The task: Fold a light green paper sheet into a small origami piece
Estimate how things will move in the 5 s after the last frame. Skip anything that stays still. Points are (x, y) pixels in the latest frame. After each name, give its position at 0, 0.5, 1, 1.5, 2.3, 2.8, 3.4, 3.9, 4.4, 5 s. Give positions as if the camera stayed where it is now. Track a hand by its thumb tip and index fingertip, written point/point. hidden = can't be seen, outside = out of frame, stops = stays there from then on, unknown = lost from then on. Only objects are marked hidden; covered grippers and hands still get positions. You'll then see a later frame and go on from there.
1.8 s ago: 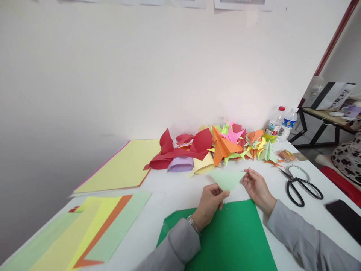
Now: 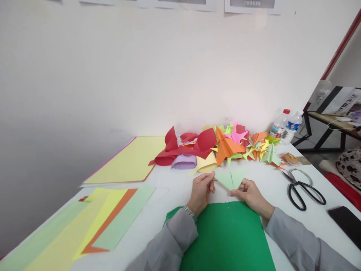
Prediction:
left hand: (215, 172)/(215, 181) (231, 187)/(225, 193) (217, 173)/(216, 181) (229, 184)/(222, 191) (215, 173)/(214, 175) (232, 186)/(229, 199) (239, 195)/(237, 197) (237, 194)/(232, 199) stops
right hand: (230, 192)/(235, 191) (229, 193)/(232, 191) (230, 191)/(235, 191) (229, 193)/(233, 192) (232, 190)/(236, 192) (229, 193)/(234, 194) (231, 191)/(235, 199) (238, 180)/(240, 189) (245, 173)/(245, 181) (232, 188)/(235, 194)

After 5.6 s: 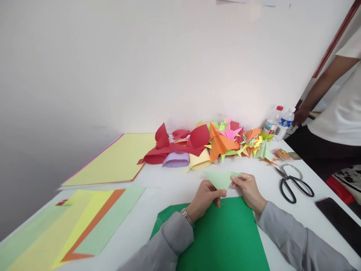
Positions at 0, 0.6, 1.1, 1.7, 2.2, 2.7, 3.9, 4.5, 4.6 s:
left hand: (230, 191)/(225, 197) (229, 192)/(223, 201) (229, 190)/(225, 195) (228, 186)/(226, 195) (228, 187)/(225, 193) (227, 184)/(226, 192) (229, 188)/(228, 193) (226, 186)/(225, 195) (226, 185)/(224, 194)
right hand: (230, 177)/(233, 185) (235, 173)/(237, 180) (235, 174)/(235, 180) (236, 172)/(233, 186) (232, 175)/(233, 185) (231, 177)/(228, 185) (227, 184)/(229, 189) (230, 177)/(228, 186) (233, 175)/(227, 185)

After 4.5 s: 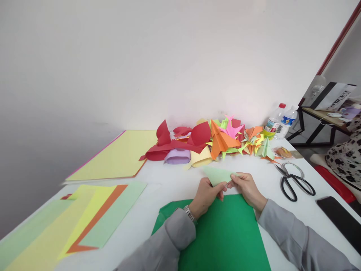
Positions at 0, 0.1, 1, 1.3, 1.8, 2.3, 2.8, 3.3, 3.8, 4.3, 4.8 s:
light green folded paper: (218, 175) (218, 175) (218, 176) (218, 176) (222, 173) (223, 172) (225, 175) (229, 168) (223, 176) (222, 175) (226, 178)
right hand: (231, 175)/(229, 183) (234, 172)/(228, 183) (229, 178)/(230, 185) (228, 180)/(228, 186) (234, 172)/(234, 180) (239, 167)/(239, 173) (228, 180)/(231, 186) (232, 174)/(232, 182) (230, 178)/(231, 187) (241, 166)/(238, 175) (230, 179)/(232, 184)

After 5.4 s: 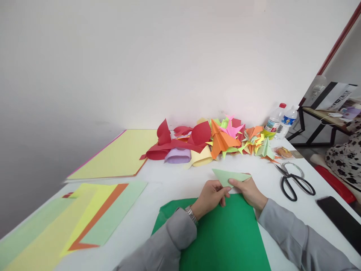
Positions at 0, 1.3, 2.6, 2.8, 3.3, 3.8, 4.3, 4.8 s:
light green folded paper: (229, 178) (227, 176) (221, 178) (222, 177) (220, 188) (220, 189) (224, 183) (225, 185)
left hand: (233, 187)/(229, 198) (212, 168)/(210, 181) (218, 173)/(226, 169) (219, 175)/(225, 168) (229, 183)/(230, 183) (230, 184)/(228, 190) (225, 179)/(224, 185) (228, 183)/(229, 183)
right hand: (229, 181)/(228, 182) (223, 191)/(227, 196) (233, 183)/(223, 173) (236, 177)/(231, 168) (229, 180)/(230, 182) (229, 179)/(233, 188) (233, 173)/(238, 185) (229, 178)/(232, 186)

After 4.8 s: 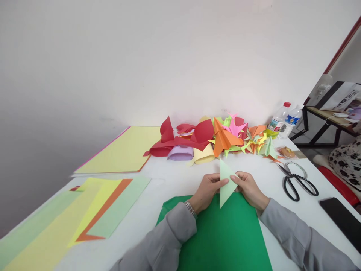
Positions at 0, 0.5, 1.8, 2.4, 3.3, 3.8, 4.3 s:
light green folded paper: (227, 183) (228, 186) (227, 183) (220, 191) (222, 194) (221, 194) (223, 189)
left hand: (230, 181)/(231, 182) (231, 185)/(232, 179) (227, 180)/(226, 175) (228, 180)/(222, 173) (217, 167)/(215, 166) (215, 165)/(213, 164) (215, 167)/(211, 162)
right hand: (231, 177)/(234, 184) (231, 180)/(239, 185) (235, 174)/(242, 185) (227, 184)/(234, 190) (228, 184)/(236, 190) (228, 184)/(236, 190) (230, 180)/(237, 186)

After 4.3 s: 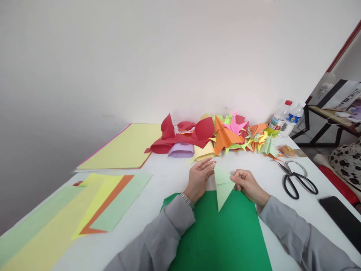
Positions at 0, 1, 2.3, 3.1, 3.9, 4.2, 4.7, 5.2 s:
light green folded paper: (223, 186) (224, 188) (221, 169) (226, 167) (234, 161) (234, 161) (225, 166) (227, 169)
left hand: (215, 164)/(211, 160) (214, 165)/(211, 160) (230, 181)/(227, 171) (230, 178)/(225, 163) (224, 173)/(218, 164) (225, 175)/(220, 164) (232, 181)/(228, 174) (231, 181)/(227, 177)
right hand: (230, 177)/(237, 184) (230, 177)/(236, 183) (230, 176)/(231, 178) (233, 171)/(235, 174) (241, 165)/(242, 169) (242, 164)/(242, 169) (233, 173)/(235, 172) (229, 178)/(232, 175)

